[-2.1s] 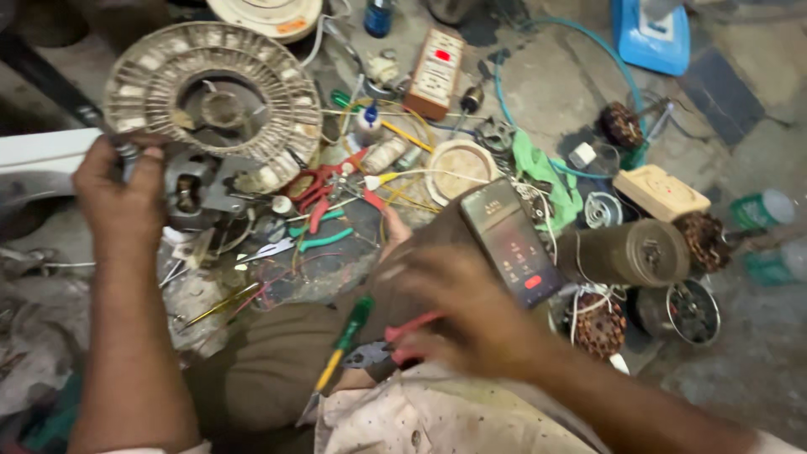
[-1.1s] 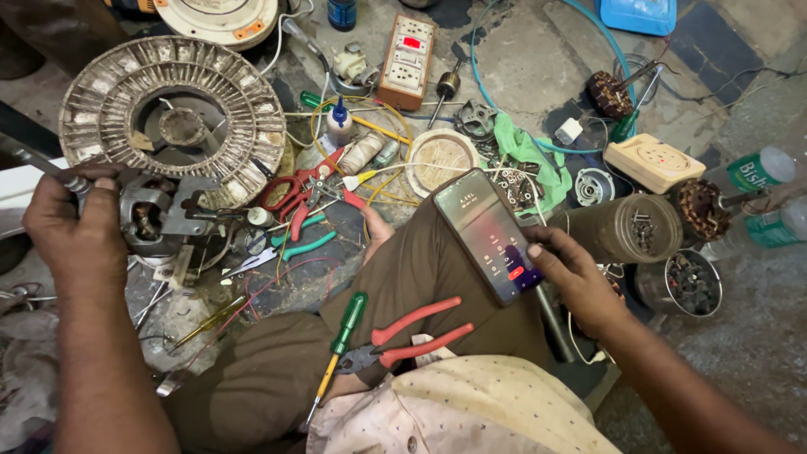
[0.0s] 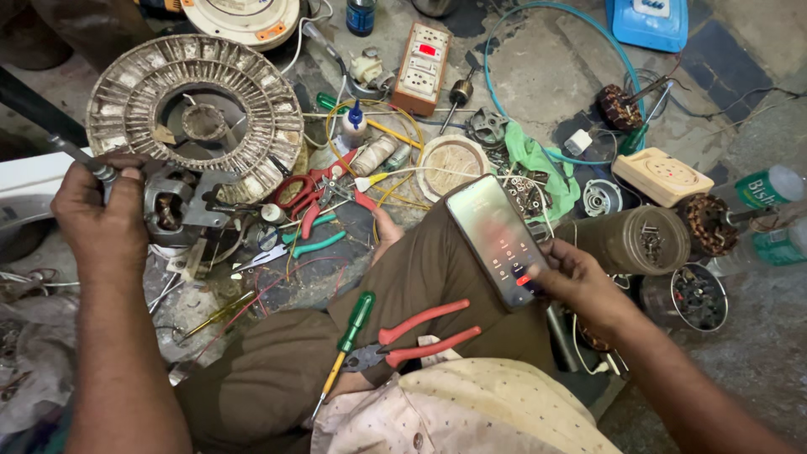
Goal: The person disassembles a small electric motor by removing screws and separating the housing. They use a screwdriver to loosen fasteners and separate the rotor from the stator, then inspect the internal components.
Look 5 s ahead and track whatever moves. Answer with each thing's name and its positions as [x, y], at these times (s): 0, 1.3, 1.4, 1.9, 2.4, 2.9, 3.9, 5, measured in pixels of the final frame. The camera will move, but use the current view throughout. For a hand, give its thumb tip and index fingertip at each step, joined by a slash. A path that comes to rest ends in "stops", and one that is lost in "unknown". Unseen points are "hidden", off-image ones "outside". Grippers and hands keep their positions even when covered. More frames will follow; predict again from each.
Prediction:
grey motor housing with mounting plate: [189, 202] [228, 175] [229, 173] [236, 166] [237, 168] [245, 166] [245, 158] [209, 188]
square stator with copper windings: [166, 209] [214, 183] [213, 180] [215, 179] [211, 183] [213, 189] [219, 182] [191, 207]
silver motor end housing with rod: [108, 175] [159, 155] [158, 153] [166, 152] [161, 154] [160, 153] [161, 150] [157, 170]
left hand: [131, 176]/[134, 169] [176, 152]/[178, 149] [174, 147]/[177, 141] [174, 141]/[183, 140] [171, 144]/[180, 141] [169, 143]/[176, 142] [169, 140]/[177, 139] [157, 156]/[169, 156]

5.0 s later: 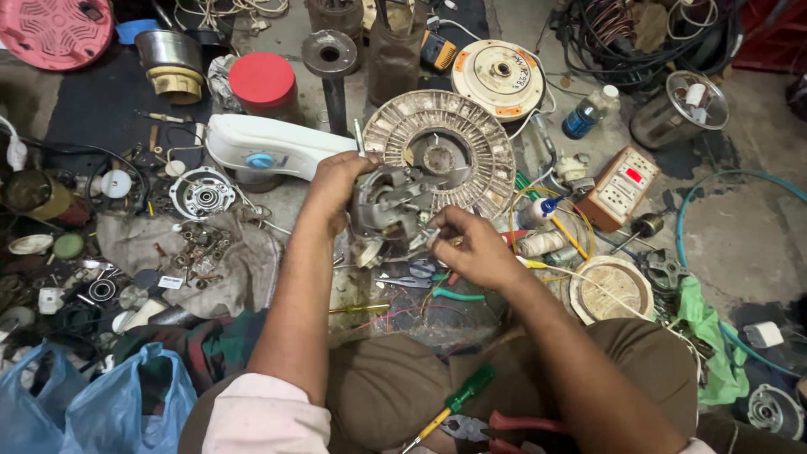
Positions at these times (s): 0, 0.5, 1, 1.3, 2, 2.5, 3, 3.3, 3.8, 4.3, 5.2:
grey motor housing with mounting plate: [393, 202] [434, 201] [437, 206] [431, 202] [443, 211] [439, 215] [437, 211] [440, 212] [463, 203] [461, 195] [460, 197]
square stator with copper windings: [373, 209] [416, 191] [417, 194] [414, 191] [412, 199] [408, 201] [401, 193] [405, 192] [427, 198] [419, 190] [413, 187]
silver motor end housing with rod: [364, 170] [390, 159] [391, 167] [392, 164] [393, 163] [384, 163] [378, 159] [381, 160] [405, 154] [396, 167] [387, 171]
left hand: [371, 161]/[378, 164] [401, 157]/[396, 152] [404, 160]/[398, 151] [404, 159]/[398, 152] [408, 157]/[402, 149] [400, 157]/[396, 152] [391, 155]/[386, 150] [396, 156]/[391, 152] [417, 147]/[405, 131] [346, 158]/[331, 157] [359, 149]/[375, 152]
right hand: [432, 244]/[433, 233] [452, 227]/[455, 212] [436, 246]/[481, 181] [414, 232]/[446, 163] [448, 243]/[469, 193] [439, 247]/[466, 188] [402, 248]/[438, 189] [404, 241]/[426, 207] [434, 229]/[462, 201] [430, 223]/[454, 191] [427, 223]/[450, 185]

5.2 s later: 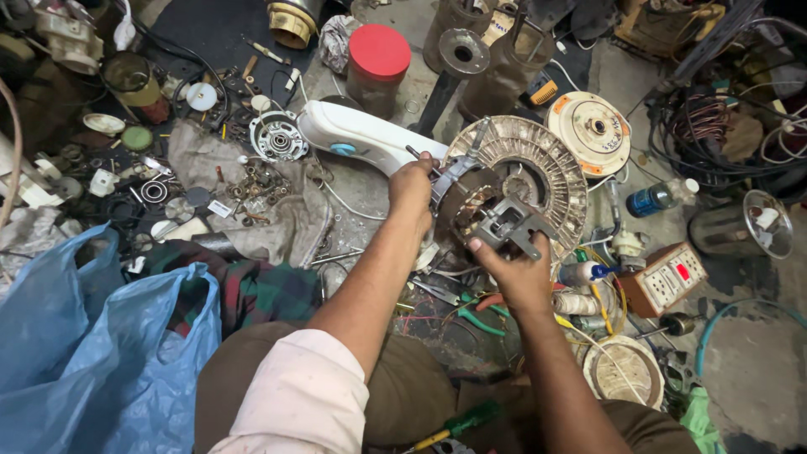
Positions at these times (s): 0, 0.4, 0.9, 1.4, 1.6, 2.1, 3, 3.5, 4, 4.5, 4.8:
grey motor housing with mounting plate: [511, 230] [508, 229] [513, 232] [518, 234] [519, 229] [507, 224] [511, 235] [509, 234] [500, 228] [483, 221] [505, 230]
square stator with copper windings: [469, 204] [468, 206] [469, 207] [471, 208] [471, 203] [471, 195] [474, 199] [472, 197] [468, 188] [460, 183] [483, 191]
silver motor end housing with rod: [450, 179] [450, 178] [452, 178] [454, 180] [453, 178] [446, 177] [450, 177] [448, 178] [448, 170] [440, 166] [462, 166]
left hand: [429, 149]/[443, 157] [426, 149]/[439, 160] [424, 147]/[439, 157] [422, 150]/[438, 158] [413, 149]/[423, 150] [476, 189]/[445, 172] [488, 194]/[447, 180] [485, 187]/[445, 183] [487, 182]/[443, 179] [477, 172]/[439, 171] [492, 188]/[459, 173]
right hand: [474, 243]/[506, 215] [468, 242]/[505, 211] [473, 251]/[515, 207] [480, 256]/[526, 207] [482, 253]/[527, 205] [473, 248]/[512, 203] [481, 251]/[507, 212] [474, 251]/[509, 211] [503, 243]/[504, 216] [483, 256]/[479, 250] [508, 252]/[506, 233]

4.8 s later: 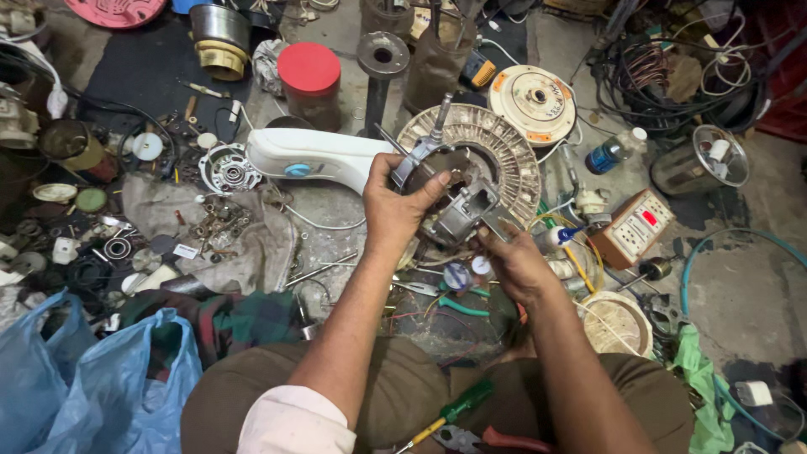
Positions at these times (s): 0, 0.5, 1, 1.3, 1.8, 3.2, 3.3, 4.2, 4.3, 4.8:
grey motor housing with mounting plate: [470, 213] [470, 215] [480, 222] [490, 229] [496, 223] [512, 223] [510, 225] [508, 238] [505, 237] [491, 235]
square stator with copper windings: [441, 180] [439, 185] [444, 189] [458, 195] [460, 194] [482, 204] [489, 204] [469, 216] stops
silver motor end housing with rod: [416, 161] [416, 172] [423, 173] [444, 176] [442, 173] [463, 183] [466, 184] [438, 171] [437, 176] [434, 182]
brass-coloured rotor with steel shaft: [432, 178] [431, 185] [437, 188] [453, 192] [454, 189] [474, 196] [478, 195] [450, 190] [449, 195] [447, 198]
left hand: [446, 177]/[413, 168] [450, 184]/[411, 178] [459, 184]/[417, 177] [476, 193]/[432, 180] [480, 184]/[432, 179] [419, 159]/[433, 166] [426, 158]/[434, 165] [387, 141]/[405, 155] [386, 144]/[405, 158] [383, 157]/[403, 168]
right hand: [479, 234]/[476, 216] [466, 252]/[470, 214] [452, 232]/[473, 210] [472, 237]/[478, 228] [478, 231]/[488, 230] [533, 230]/[499, 204] [535, 225]/[507, 200] [540, 226]/[511, 215] [533, 226]/[503, 218] [477, 257]/[552, 216]

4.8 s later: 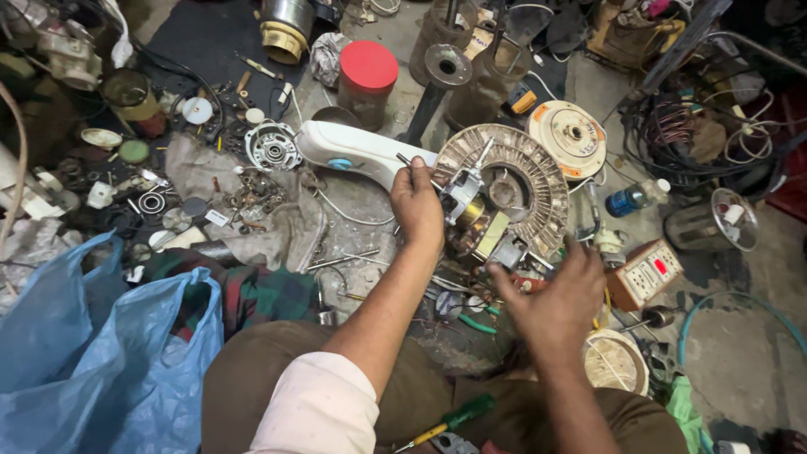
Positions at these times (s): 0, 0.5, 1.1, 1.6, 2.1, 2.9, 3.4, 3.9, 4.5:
grey motor housing with mounting plate: [512, 255] [513, 268] [508, 278] [503, 286] stops
square stator with copper windings: [489, 235] [523, 247] [527, 237] [524, 260] [539, 262] hidden hidden [536, 258] [536, 258]
silver motor end housing with rod: [462, 194] [438, 183] [423, 180] [424, 179] [433, 182] [459, 187] [462, 183] [460, 185] [416, 192]
brass-coloured rotor with steel shaft: [472, 212] [450, 197] [444, 188] [446, 190] [454, 198] [477, 208] [480, 204] [475, 206] [436, 203]
left hand: [418, 162]/[434, 176] [391, 152]/[410, 162] [384, 153]/[407, 159] [380, 149]/[403, 156] [388, 146]/[410, 157] [406, 143]/[426, 158] [409, 139]/[428, 153] [408, 147]/[428, 159] [382, 157]/[402, 164]
right hand: [494, 274]/[572, 247] [498, 271]/[553, 226] [517, 267]/[555, 213] [517, 296]/[546, 232] [531, 295]/[553, 231] [491, 236]/[505, 215] [500, 236]/[511, 221] [554, 222]/[555, 206] [544, 301]/[547, 294]

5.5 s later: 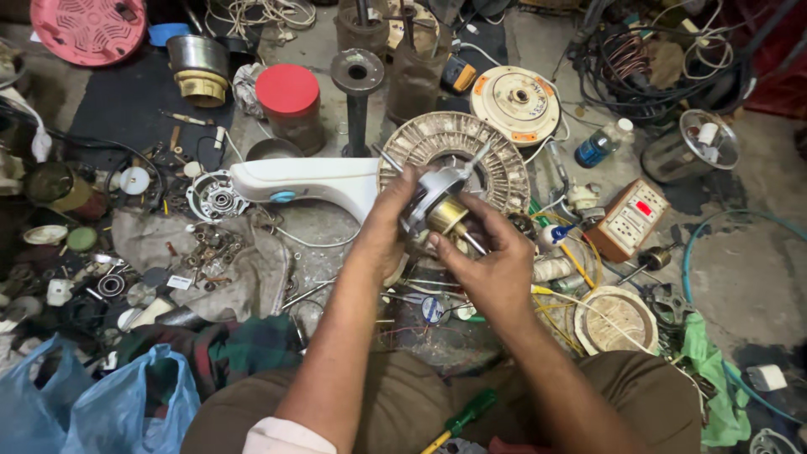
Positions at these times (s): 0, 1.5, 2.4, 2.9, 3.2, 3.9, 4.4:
silver motor end housing with rod: [430, 199] [413, 168] [406, 161] [402, 174] [401, 179] [405, 198] [403, 195]
brass-coloured rotor with steel shaft: [448, 216] [428, 194] [473, 234] [543, 269] [546, 265] stops
left hand: [400, 170]/[429, 173] [401, 182]/[413, 157] [393, 175]/[407, 158] [360, 163]/[403, 162] [364, 171]/[401, 172] [399, 200]/[399, 184] [383, 176]/[379, 172]
right hand: [434, 237]/[462, 193] [553, 244]/[543, 229] [469, 254]/[480, 218] [547, 288]/[550, 250] [549, 286]/[553, 247] [551, 289]/[551, 250] [556, 287]/[560, 252]

